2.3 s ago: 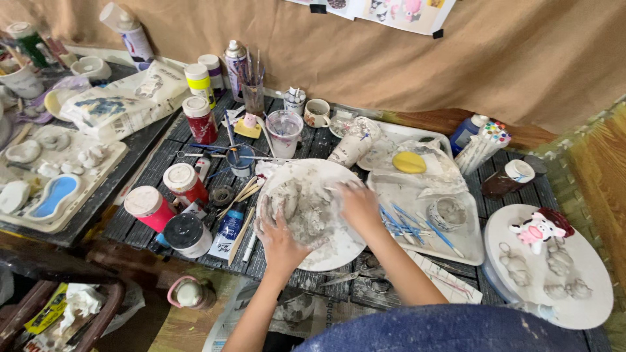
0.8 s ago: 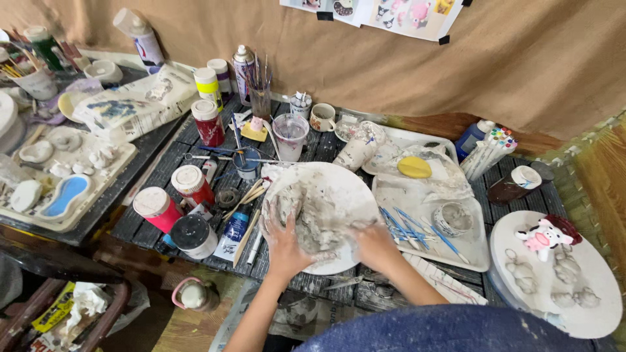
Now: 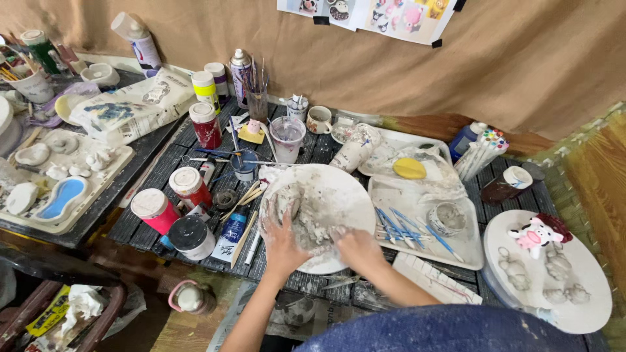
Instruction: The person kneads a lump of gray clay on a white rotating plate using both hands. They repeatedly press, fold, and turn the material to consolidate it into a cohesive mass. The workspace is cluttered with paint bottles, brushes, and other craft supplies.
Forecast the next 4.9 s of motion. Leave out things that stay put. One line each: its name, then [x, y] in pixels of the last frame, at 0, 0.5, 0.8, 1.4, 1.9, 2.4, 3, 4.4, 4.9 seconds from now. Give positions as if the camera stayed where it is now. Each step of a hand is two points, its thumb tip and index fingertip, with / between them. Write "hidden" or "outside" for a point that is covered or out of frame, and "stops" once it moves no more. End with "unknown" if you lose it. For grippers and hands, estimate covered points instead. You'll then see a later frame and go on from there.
wooden sculpting tool: hidden hidden hidden hidden hidden hidden hidden [350, 196] [342, 212]
left hand: [321, 244]/[289, 200] [326, 251]/[289, 202] [320, 251]/[290, 201] [322, 263]/[289, 211] [282, 206]/[259, 181] [310, 212]/[295, 199] [307, 215]/[298, 194] [315, 245]/[272, 197] [305, 244]/[271, 190]
right hand: [351, 243]/[341, 231] [336, 201]/[338, 201] [329, 219]/[326, 214] [339, 249]/[326, 242] [312, 213]/[302, 197] [315, 226]/[315, 199] [361, 217]/[358, 205] [354, 209]/[343, 198] [333, 224]/[319, 214]

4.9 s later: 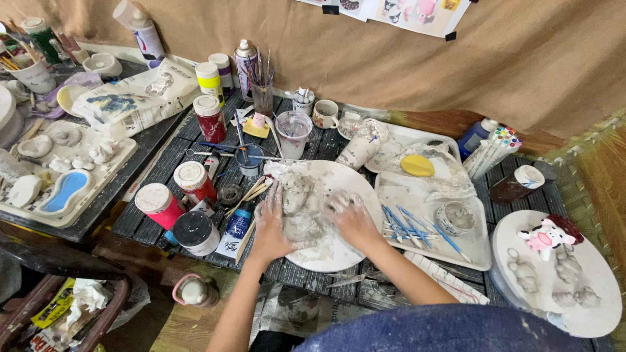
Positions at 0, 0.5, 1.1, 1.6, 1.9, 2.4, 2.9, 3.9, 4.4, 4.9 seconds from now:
wooden sculpting tool: [348, 210] [339, 225] [354, 193] [343, 231] hidden hidden hidden [341, 226] [363, 232] [340, 211]
left hand: [311, 243]/[276, 187] [303, 230]/[278, 188] [300, 228]/[276, 189] [301, 226]/[279, 191] [300, 225]/[276, 189] [300, 225]/[277, 187] [296, 225]/[277, 188] [298, 225]/[276, 190] [302, 231]/[268, 191] [311, 205]/[288, 162]
right hand: [338, 222]/[325, 212] [350, 236]/[333, 224] [363, 203]/[356, 188] [353, 244]/[343, 228] [351, 196]/[342, 184] [343, 224]/[330, 216] [324, 208]/[317, 200] [345, 240]/[333, 230] [355, 240]/[348, 219] [313, 195]/[307, 173]

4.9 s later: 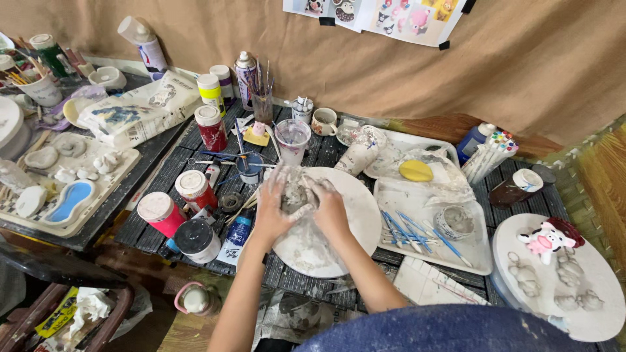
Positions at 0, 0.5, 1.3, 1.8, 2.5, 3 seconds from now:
wooden sculpting tool: [339, 216] [317, 197] [350, 237] [362, 225] [343, 217] [315, 209]
left hand: [310, 210]/[287, 168] [307, 201]/[295, 181] [329, 236]/[328, 224] [300, 228]/[292, 221] [302, 226]/[274, 195] [300, 223]/[278, 201]
right hand: [312, 201]/[306, 178] [327, 216]/[321, 196] [351, 234]/[345, 220] [359, 230]/[357, 216] [342, 226]/[338, 207] [319, 224]/[316, 209]

